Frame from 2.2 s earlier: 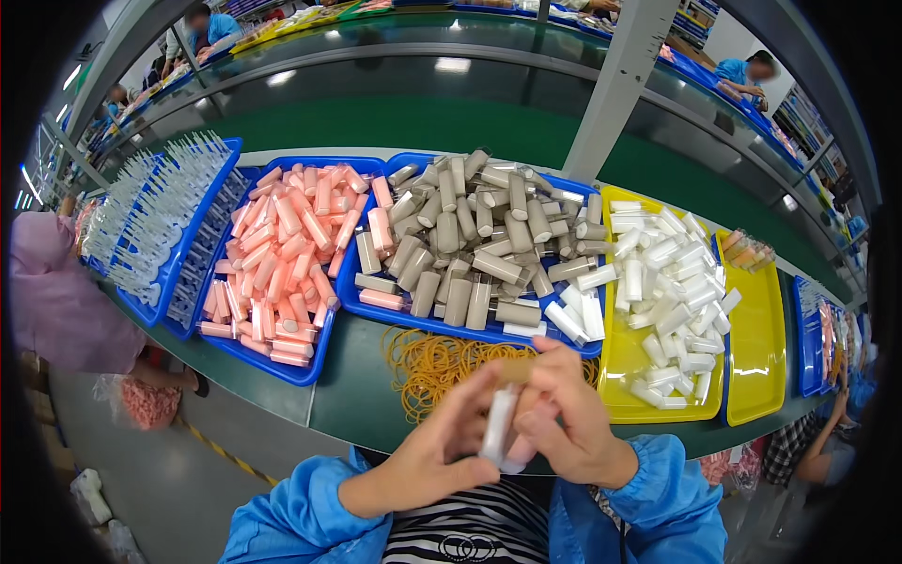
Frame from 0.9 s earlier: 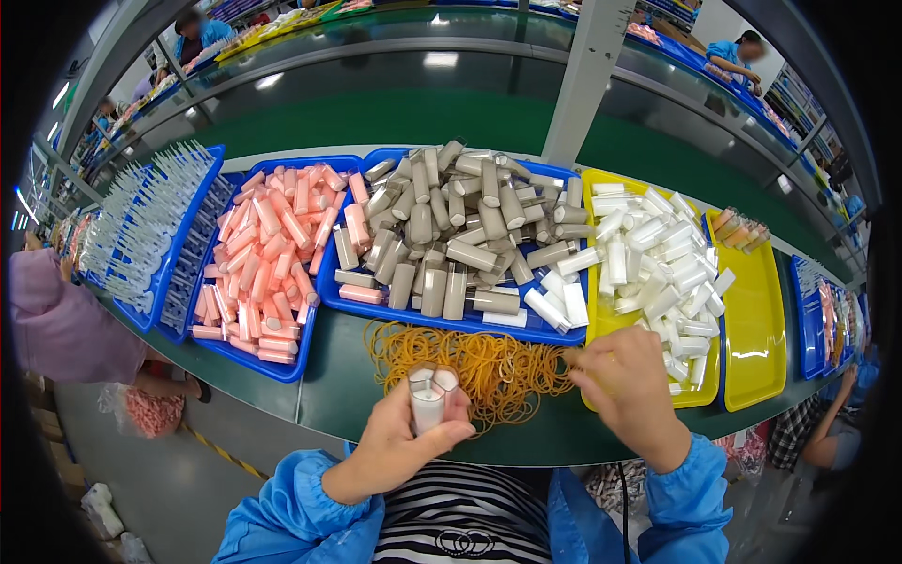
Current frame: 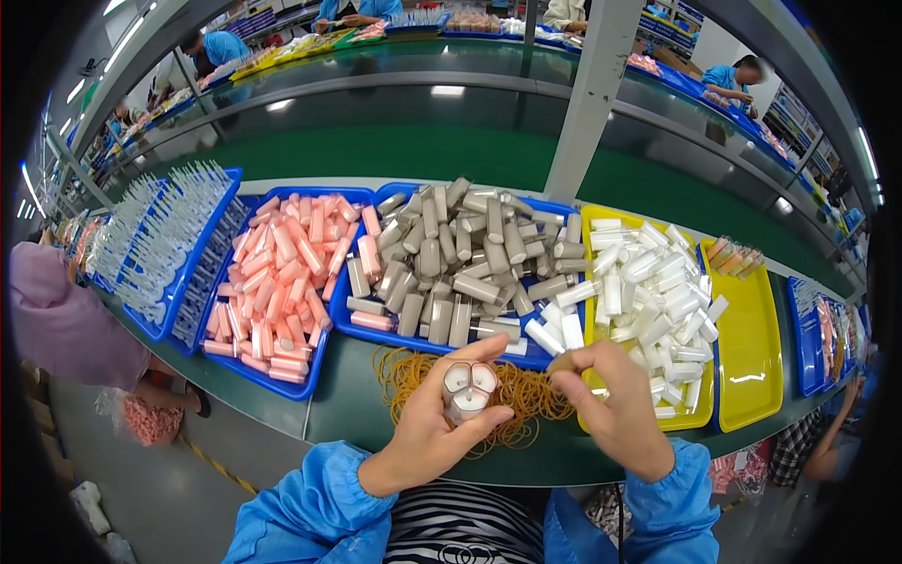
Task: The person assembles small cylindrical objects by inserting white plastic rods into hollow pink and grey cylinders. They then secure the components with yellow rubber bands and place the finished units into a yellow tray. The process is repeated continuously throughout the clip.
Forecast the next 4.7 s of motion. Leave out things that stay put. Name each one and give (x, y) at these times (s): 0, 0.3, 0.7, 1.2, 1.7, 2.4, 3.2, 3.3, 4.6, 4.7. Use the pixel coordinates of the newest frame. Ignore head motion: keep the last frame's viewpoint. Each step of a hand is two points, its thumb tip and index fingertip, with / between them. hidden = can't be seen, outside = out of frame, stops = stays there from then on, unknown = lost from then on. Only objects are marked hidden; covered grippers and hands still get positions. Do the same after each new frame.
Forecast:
three-tube bundle, white, pink and grey: (469, 391) (482, 393) (513, 427) (400, 364) (512, 424) (506, 415) (514, 417) (516, 418) (760, 274) (756, 270)
yellow rubber band: (550, 378) (543, 407) (503, 422) (498, 359) (532, 428) (502, 430) (510, 431) (506, 426) hidden hidden
left hand: (508, 414)/(495, 378) (524, 419)/(516, 400) (519, 447)/(514, 409) (447, 368)/(440, 344) (523, 441)/(490, 335) (530, 440)/(530, 387) (515, 455)/(517, 388) (517, 458)/(512, 380) (457, 420)/(457, 395) (455, 423)/(456, 397)
right hand: (559, 382)/(563, 371) (558, 410)/(567, 352) (509, 447)/(510, 373) (701, 327)/(649, 301) (502, 469)/(518, 384) (511, 453)/(517, 386) (511, 459)/(530, 385) (525, 459)/(537, 384) (762, 276)/(767, 256) (763, 277)/(769, 254)

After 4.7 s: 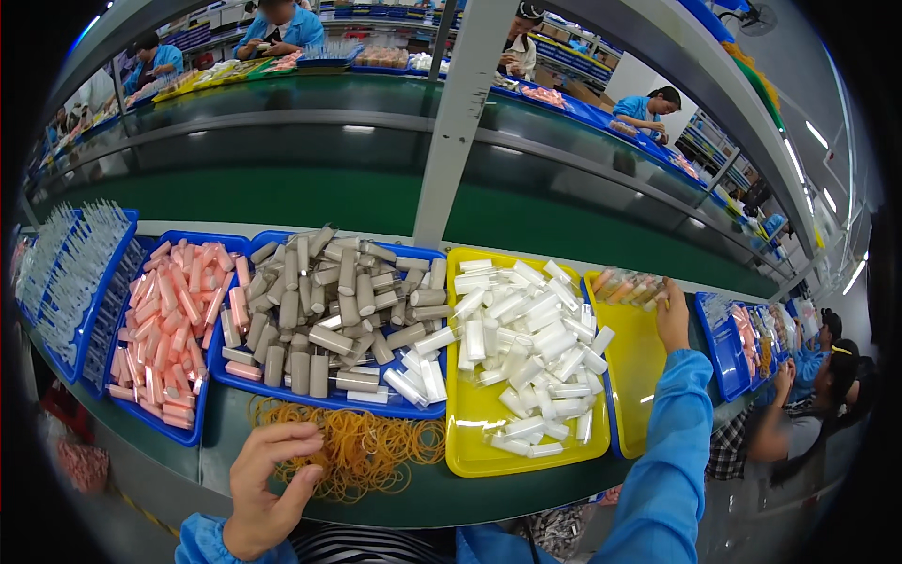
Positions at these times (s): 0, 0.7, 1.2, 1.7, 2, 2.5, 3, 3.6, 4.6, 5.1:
white plastic tube: hidden hidden hidden hidden hidden hidden hidden hidden (436, 414) (427, 432)
left hand: (315, 471)/(311, 446) (109, 376)/(109, 365) (132, 356)/(134, 342) (134, 366)/(133, 355) (137, 371)/(137, 360) (142, 366)/(142, 354) (124, 326)/(123, 315) (99, 282)/(98, 268) (349, 512)/(357, 491) (348, 520)/(356, 496)
right hand: (667, 299)/(671, 276) (648, 371)/(652, 356) (624, 360)/(637, 343) (604, 352)/(611, 332) (582, 382)/(593, 360) (585, 323)/(588, 307) (601, 338)/(605, 318) (550, 369)/(548, 348) (456, 396)/(439, 362) (444, 409)/(429, 372)

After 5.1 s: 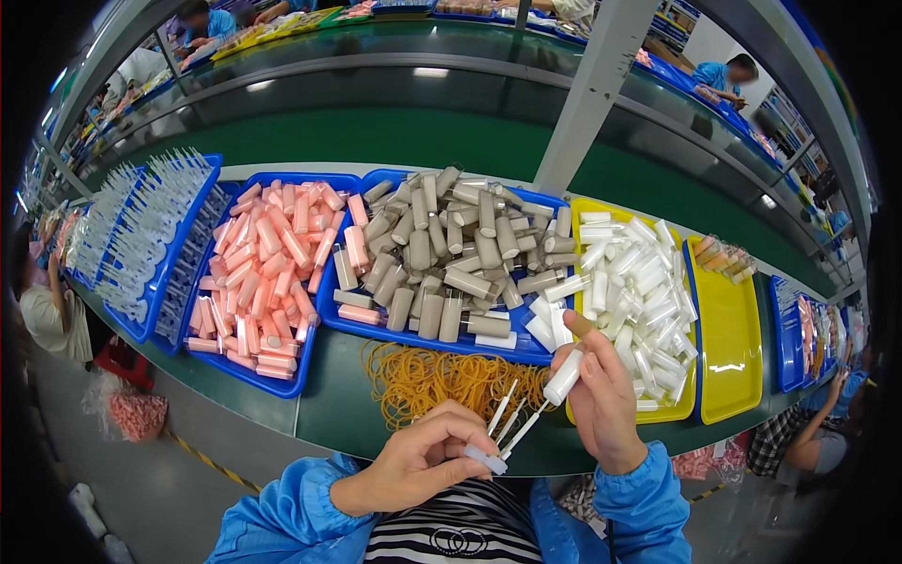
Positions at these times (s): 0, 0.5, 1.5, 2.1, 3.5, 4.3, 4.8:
three-rod white plastic base: (486, 455) (486, 455) (448, 397) (492, 448) (407, 422) (383, 396) (460, 455)
white plastic tube: (562, 378) (521, 418) (455, 367) (496, 425) (388, 385) (360, 371) (455, 416)
grey plastic tube: hidden hidden (487, 403) (547, 364) (410, 383) (382, 366) (480, 431)
pink plastic tube: (355, 248) (355, 248) (355, 248) (355, 248) (355, 248) (345, 250) (510, 372)
left hand: (480, 470)/(494, 445) (477, 458)/(476, 440) (448, 412)/(454, 396) (470, 470)/(506, 456) (408, 426)/(398, 413) (387, 409)/(380, 392) (443, 468)/(472, 457)
right hand: (586, 356)/(564, 318) (539, 406)/(530, 365) (481, 413)/(475, 377) (554, 332)/(541, 312) (414, 330)/(397, 295) (363, 268)/(355, 247) (519, 341)/(496, 312)

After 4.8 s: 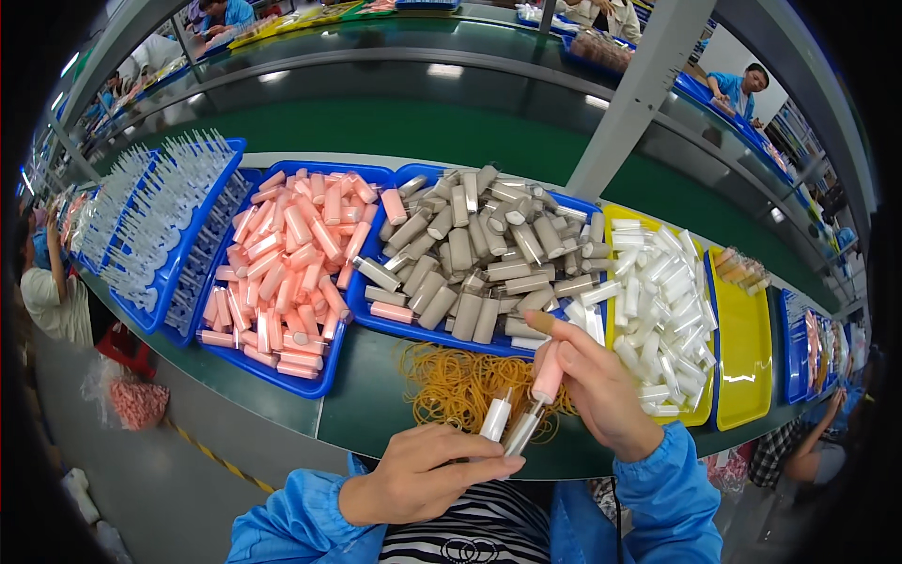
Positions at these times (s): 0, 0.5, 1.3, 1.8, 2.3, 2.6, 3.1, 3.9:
three-rod white plastic base: (499, 458) (504, 459) (514, 474) (482, 461) (478, 431) (509, 413) (514, 374) hidden
white plastic tube: (495, 419) (497, 410) (514, 450) (476, 439) (477, 423) (507, 409) (517, 370) hidden
grey plastic tube: (520, 434) (524, 413) hidden hidden (466, 398) hidden hidden hidden
pink plastic tube: (548, 375) (528, 433) (531, 455) (496, 434) (492, 401) (525, 396) hidden hidden
yellow rubber band: hidden hidden hidden (534, 387) (586, 380) hidden hidden hidden
left hand: (479, 472)/(514, 460) (493, 458)/(504, 441) (548, 465)/(545, 421) (513, 463)/(512, 457) (527, 427)/(516, 404) (538, 420)/(529, 406) (542, 402)/(536, 371) (561, 436)/(558, 391)
right hand: (562, 344)/(535, 315) (537, 423)/(518, 372) (522, 477)/(525, 418) (543, 398)/(549, 374) (589, 379)/(595, 373) (597, 422)/(590, 396) (649, 360)/(628, 332) (549, 452)/(569, 375)

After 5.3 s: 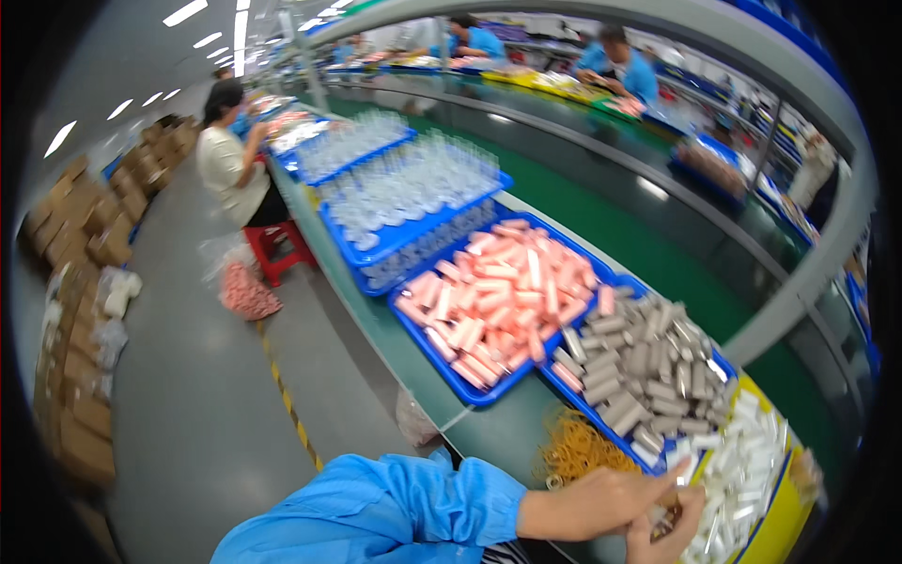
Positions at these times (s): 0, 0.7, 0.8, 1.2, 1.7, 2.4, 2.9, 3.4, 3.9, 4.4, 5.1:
three-rod white plastic base: hidden (595, 537) (592, 539) (595, 517) (584, 547) (797, 514) (803, 508) stops
white plastic tube: hidden (622, 521) (617, 524) (622, 517) (607, 538) (802, 513) hidden hidden hidden hidden hidden
grey plastic tube: hidden (629, 507) (626, 510) (632, 506) (618, 535) hidden hidden hidden hidden hidden hidden
yellow rubber band: hidden (632, 515) (628, 518) (629, 515) (619, 541) hidden hidden hidden hidden hidden hidden
left hand: (640, 513)/(681, 462) (626, 530)/(644, 501) (619, 536)/(637, 506) (614, 541)/(648, 471) (586, 550)/(653, 514) (577, 463)/(614, 433) (586, 452)/(590, 431) unknown
right hand: (638, 510)/(661, 495) (612, 534)/(664, 490) (608, 537)/(659, 495) (625, 538)/(671, 490) (633, 542)/(648, 505) unknown

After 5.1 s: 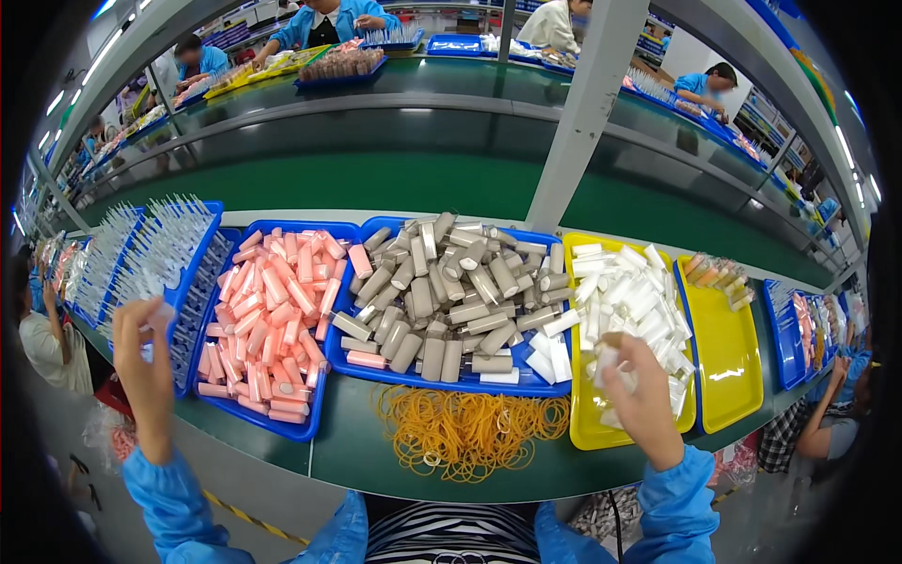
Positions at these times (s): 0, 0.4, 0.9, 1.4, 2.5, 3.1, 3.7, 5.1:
three-rod white plastic base: (159, 313) (500, 438) (492, 443) (491, 475) (471, 452) (492, 473) (445, 473) (456, 485)
white plastic tube: (607, 365) (536, 407) (519, 450) (544, 396) (481, 421) (505, 444) hidden (446, 448)
grey plastic tube: hidden hidden hidden hidden hidden (525, 388) (452, 438) (468, 457)
left hand: (163, 323)/(159, 308) (496, 455)/(508, 423) (485, 460)/(503, 445) (482, 481)/(472, 460) (466, 460)/(455, 447) (482, 483)/(495, 471) (444, 475)/(426, 462) (448, 500)/(482, 480)
right hand: (605, 372)/(608, 343) (528, 425)/(539, 376) (521, 465)/(522, 435) (560, 383)/(542, 358) (524, 351)/(502, 333) (541, 382)/(523, 349) (471, 423)/(453, 390) (476, 385)/(472, 370)

